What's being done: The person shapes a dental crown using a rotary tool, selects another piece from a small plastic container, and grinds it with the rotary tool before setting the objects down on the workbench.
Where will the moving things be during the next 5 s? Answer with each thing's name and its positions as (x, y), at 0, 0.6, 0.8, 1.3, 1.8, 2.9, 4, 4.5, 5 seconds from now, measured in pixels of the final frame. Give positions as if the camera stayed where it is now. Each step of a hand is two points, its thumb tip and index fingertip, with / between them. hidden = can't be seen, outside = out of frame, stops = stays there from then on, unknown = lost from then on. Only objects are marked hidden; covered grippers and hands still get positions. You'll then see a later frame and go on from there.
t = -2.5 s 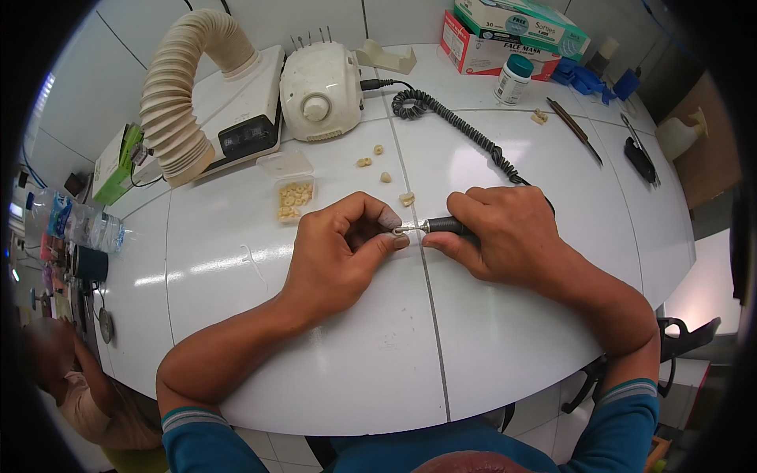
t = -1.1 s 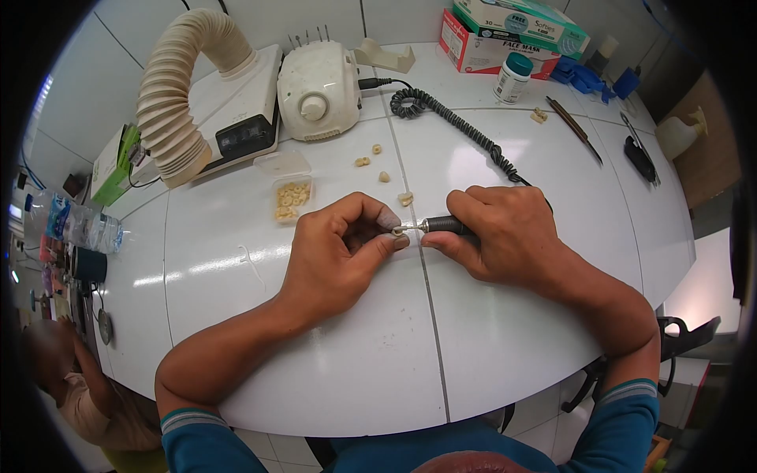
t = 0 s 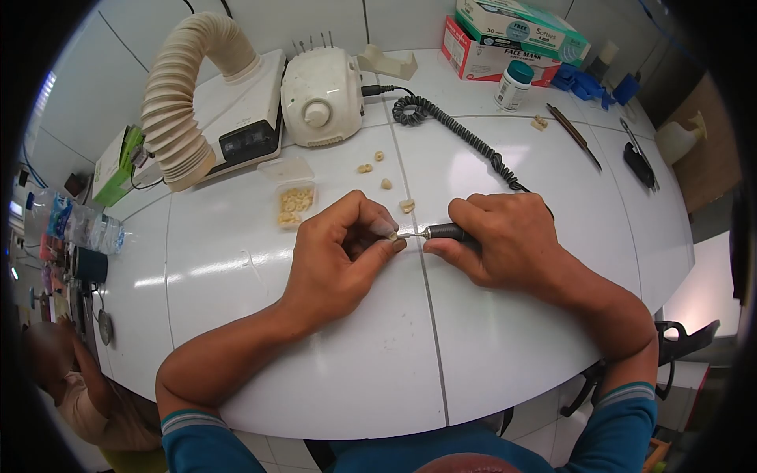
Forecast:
left hand: (396, 241)/(381, 233) (390, 249)/(390, 235) (399, 242)/(396, 226) (392, 240)/(395, 225) (392, 240)/(396, 227) (392, 249)/(389, 240) (396, 238)/(389, 219) (391, 244)/(388, 226) (391, 246)/(389, 228)

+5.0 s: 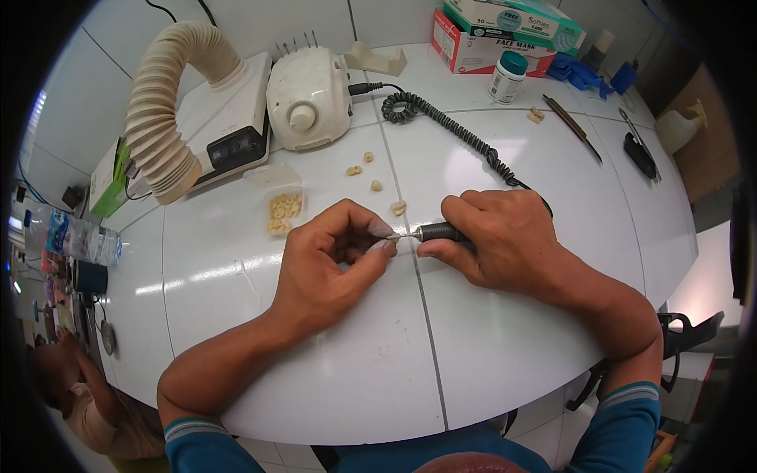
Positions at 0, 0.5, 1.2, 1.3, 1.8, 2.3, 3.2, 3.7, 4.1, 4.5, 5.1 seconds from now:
black rotary tool handpiece: (444, 231) (441, 225) (451, 206) (453, 206) (453, 206) (455, 210) (444, 235) stops
small ivory dental crown: (392, 239) (399, 283) (399, 283) (399, 283) (397, 276) (379, 236) (389, 250) stops
left hand: (382, 251)/(380, 232) (382, 254)/(378, 227) (393, 301)/(398, 266) (389, 303)/(395, 275) (380, 279)/(391, 264) (377, 250)/(385, 231) (388, 265)/(389, 239) (388, 264)/(378, 240) (389, 263)/(378, 236) stops
right hand: (422, 254)/(464, 231) (421, 245)/(464, 224) (428, 224)/(470, 211) (429, 224)/(471, 211) (430, 223)/(473, 214) (429, 233)/(471, 217) (421, 259)/(461, 233) stops

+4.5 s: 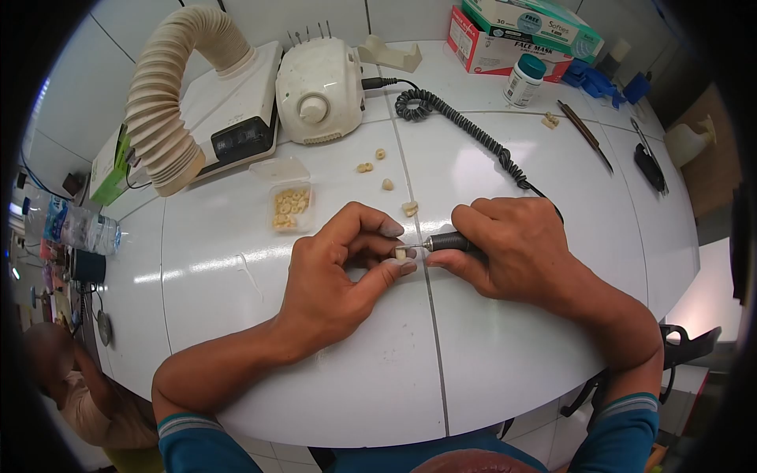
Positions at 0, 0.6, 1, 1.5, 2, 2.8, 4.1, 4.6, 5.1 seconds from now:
left hand: (403, 264)/(391, 233) (405, 265)/(390, 238) (403, 273)/(392, 244) (404, 271)/(394, 247) (399, 270)/(392, 252) (400, 262)/(392, 243) (405, 269)/(398, 248) stops

